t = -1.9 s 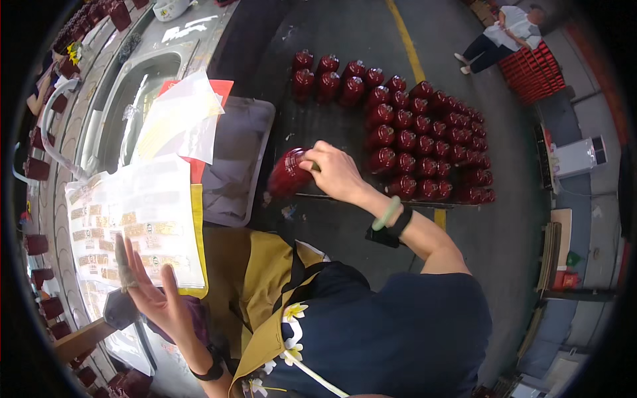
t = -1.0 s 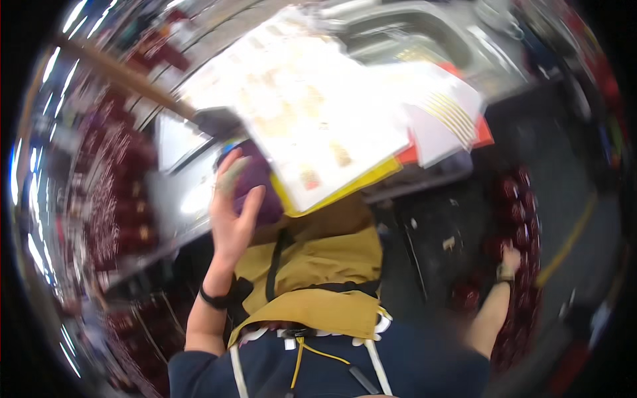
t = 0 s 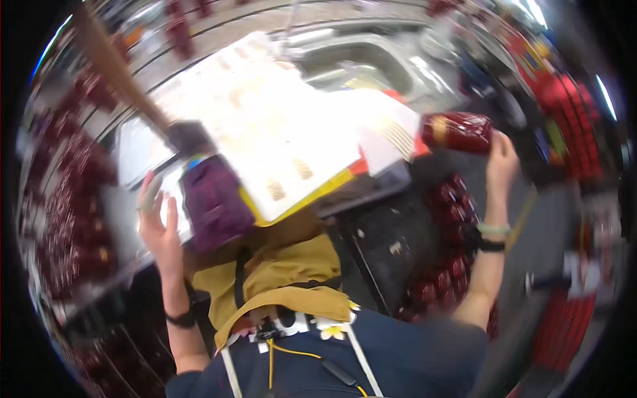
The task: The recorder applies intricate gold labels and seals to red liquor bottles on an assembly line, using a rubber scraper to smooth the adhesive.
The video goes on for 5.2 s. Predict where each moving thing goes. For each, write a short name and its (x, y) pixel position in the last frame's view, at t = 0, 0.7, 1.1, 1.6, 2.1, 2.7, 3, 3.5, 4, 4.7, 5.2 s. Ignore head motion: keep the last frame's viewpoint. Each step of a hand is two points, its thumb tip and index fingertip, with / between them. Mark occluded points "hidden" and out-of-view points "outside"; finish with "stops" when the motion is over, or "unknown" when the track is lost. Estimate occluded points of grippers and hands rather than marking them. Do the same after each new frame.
red liquor bottle with gold label: (458, 132) (112, 195) (110, 193) (102, 176) (99, 147) (100, 140) stops
red glass liquor bottle: hidden (80, 170) (101, 150) (84, 143) (133, 190) (146, 180) stops
red glass liquor bottle: hidden (64, 122) (64, 122) (64, 122) (64, 122) (64, 122) (161, 32) (191, 11) (149, 21) (87, 195) (110, 203)
red glass liquor bottle: hidden (62, 111) (62, 111) (62, 111) (62, 111) (62, 111) (209, 3) outside outside (179, 138) (147, 209)
left hand: (169, 201)/(157, 178) (153, 193)/(104, 198) (131, 187)/(108, 195) (120, 169)/(104, 183) (114, 139)/(100, 156) (157, 62)/(137, 66) (188, 48)/(166, 48) (217, 32)/(199, 27) (173, 46)/(166, 35) (129, 192)/(104, 188) (150, 199)/(127, 197)
right hand: (496, 133)/(494, 132) (108, 179)/(106, 176) (89, 144)/(95, 126) (83, 131)/(86, 115) (133, 192)/(134, 174) (232, 22)/(246, 24) (228, 29)/(261, 13) (251, 25)/(267, 14) (225, 24)/(237, 14) (255, 190)/(244, 145) (190, 236)/(176, 196)

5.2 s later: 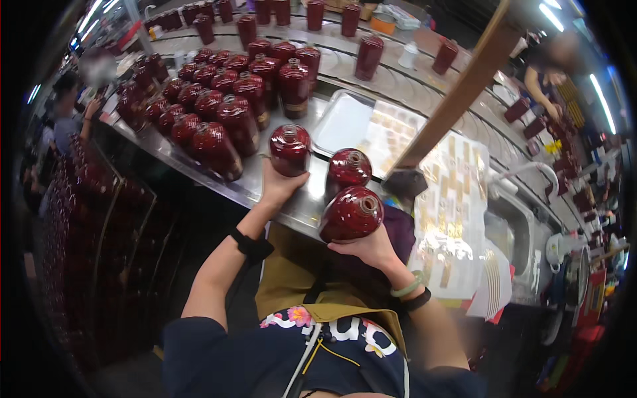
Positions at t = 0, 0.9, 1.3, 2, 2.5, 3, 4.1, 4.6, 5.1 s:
red glass liquor bottle: (349, 170) (244, 180) (309, 223) (399, 228) (389, 223) (393, 213) (402, 214) (389, 216) (378, 219)
red glass liquor bottle: (290, 150) (316, 145) stops
red glass liquor bottle: (351, 214) (306, 179) stops
left hand: (309, 176)/(287, 150) (279, 201)/(262, 178) (336, 265)/(336, 223) (395, 212)/(394, 214) (385, 209)/(384, 217) (395, 246)/(386, 198) (395, 244)/(384, 195) (381, 256)/(358, 198) (371, 256)/(351, 199)
right hand: (332, 247)/(344, 206) (289, 207)/(318, 168) (354, 249)/(363, 210) (417, 214)/(404, 219) (409, 210)/(397, 220) (465, 219)/(466, 216) (482, 246)/(480, 234) (486, 256)/(481, 240) (489, 251)/(487, 243)

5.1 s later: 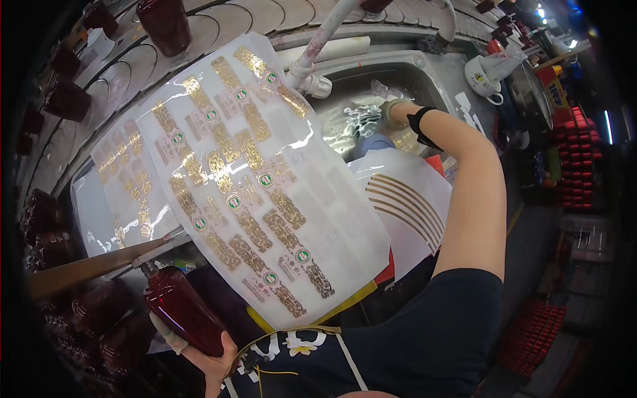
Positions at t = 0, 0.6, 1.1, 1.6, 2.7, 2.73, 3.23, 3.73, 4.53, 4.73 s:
small sheet of square gold seals: hidden (392, 101) (369, 91) (242, 81) (80, 246) (80, 246) (88, 230) (89, 226) (82, 241) (82, 241)
left hand: (222, 333)/(154, 313) (225, 325)/(155, 302) (223, 316)/(160, 297) (212, 348)/(155, 320) (64, 286)/(69, 266) (64, 278)/(70, 260) (102, 249)/(94, 242) (100, 250)/(98, 246) (73, 275)/(70, 264) (60, 313)/(51, 303)
right hand: (388, 127)/(380, 116) (390, 117)/(384, 113) (401, 76)/(393, 69) (332, 2)/outside (122, 212)/(120, 224) (128, 215)/(126, 231) (139, 244)/(134, 248) (137, 241)/(132, 240) (146, 172)/(146, 162) (193, 207)/(189, 196)

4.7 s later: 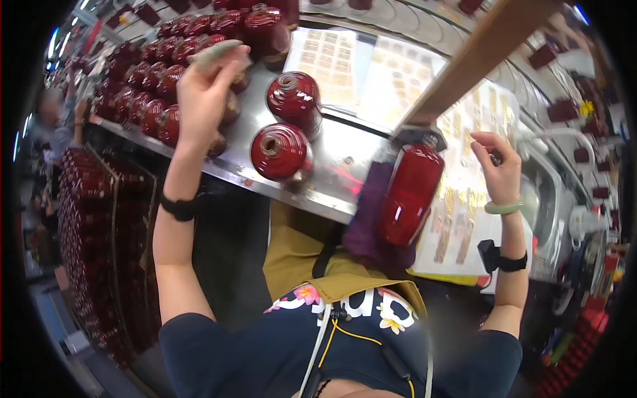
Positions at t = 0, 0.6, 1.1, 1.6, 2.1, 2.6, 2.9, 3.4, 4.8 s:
small square gold seal: hidden (379, 141) (383, 117) (379, 116) hidden hidden hidden hidden (396, 105)
dark green rubber scraper: (495, 156) (452, 223) (445, 232) (425, 233) (429, 233) hidden hidden hidden (421, 228)
left hand: (239, 60)/(239, 44) (371, 136)/(374, 116) (376, 119)/(374, 101) (373, 107)/(373, 90) (375, 102)/(370, 88) (386, 166)/(380, 137) (382, 164)/(379, 138) (370, 131)/(378, 127) (406, 172)/(416, 168)
right hand: (475, 145)/(475, 138) (431, 209)/(436, 195) (420, 223)/(436, 199) (385, 243)/(437, 191) (398, 241)/(428, 191) (482, 200)/(481, 192) (487, 200)/(489, 197) (448, 224)/(460, 201) (393, 236)/(428, 189)

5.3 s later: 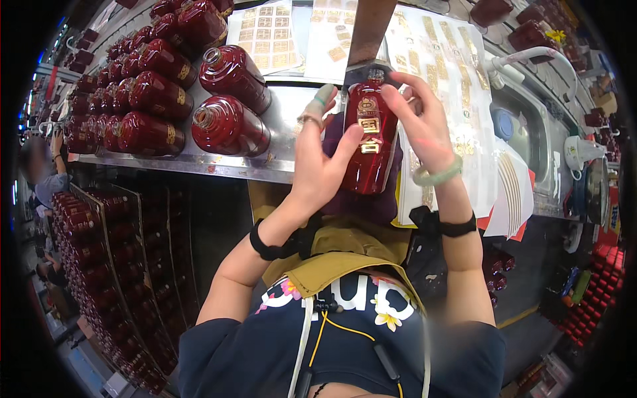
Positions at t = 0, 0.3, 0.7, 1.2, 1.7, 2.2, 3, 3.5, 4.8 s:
gold label with Chinese characters: (369, 126) (375, 127) (377, 124) (376, 122) (376, 124) (375, 124) (386, 121) (376, 127) (375, 127)
dark green rubber scraper: (414, 104) (412, 102) (416, 103) (413, 107) (415, 109) (416, 110) (429, 115) (417, 136) (419, 127)
left hand: (360, 129)/(330, 91) (380, 133)/(358, 97) (382, 136)/(358, 99) (381, 140)/(356, 100) (382, 144)/(356, 100) (381, 142)/(354, 99) (379, 132)/(361, 101) (364, 116)/(349, 91) (371, 106)/(351, 84)
right hand: (379, 98)/(391, 82) (375, 99)/(385, 84) (379, 92)/(382, 89) (375, 98)/(383, 89) (378, 99)/(384, 90) (378, 99)/(384, 90) (399, 98)/(397, 87) (389, 118)/(395, 99) (387, 111)/(393, 98)

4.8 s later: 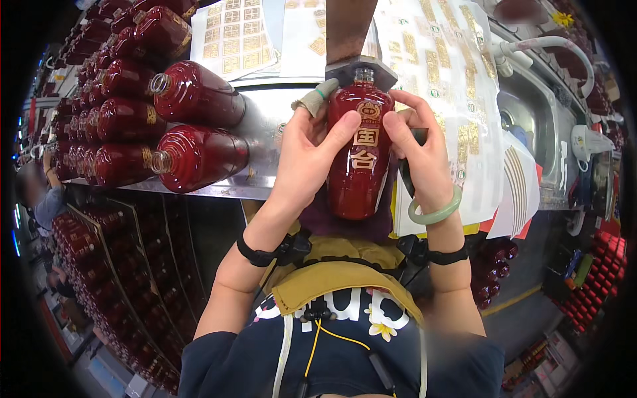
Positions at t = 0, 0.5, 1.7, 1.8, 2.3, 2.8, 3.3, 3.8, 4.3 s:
red glass liquor bottle: (359, 148) (359, 149) (361, 150) (359, 150) (360, 150) (357, 149) (362, 164) (369, 153) (358, 142)
gold label with Chinese characters: (365, 137) (365, 138) (367, 137) (366, 137) (368, 133) (364, 131) (359, 150) (368, 141) (361, 128)
dark green rubber scraper: (418, 136) (416, 129) (424, 103) (423, 116) (412, 152) (414, 118) (401, 85) (435, 67) hidden
left hand: (358, 117)/(335, 84) (357, 105)/(339, 87) (351, 104)/(343, 83) (346, 109)/(338, 85) (359, 148)/(333, 97) (334, 136)/(335, 102) (350, 211)/(334, 120) (380, 179)/(367, 99) (274, 153)/(288, 91)
right hand: (379, 119)/(387, 98) (378, 110)/(386, 96) (433, 89)/(420, 73) (429, 99)/(418, 82) (369, 155)/(394, 108) (406, 118)/(417, 78) (392, 103)/(400, 77) (431, 80)/(439, 59) (347, 194)/(328, 185)

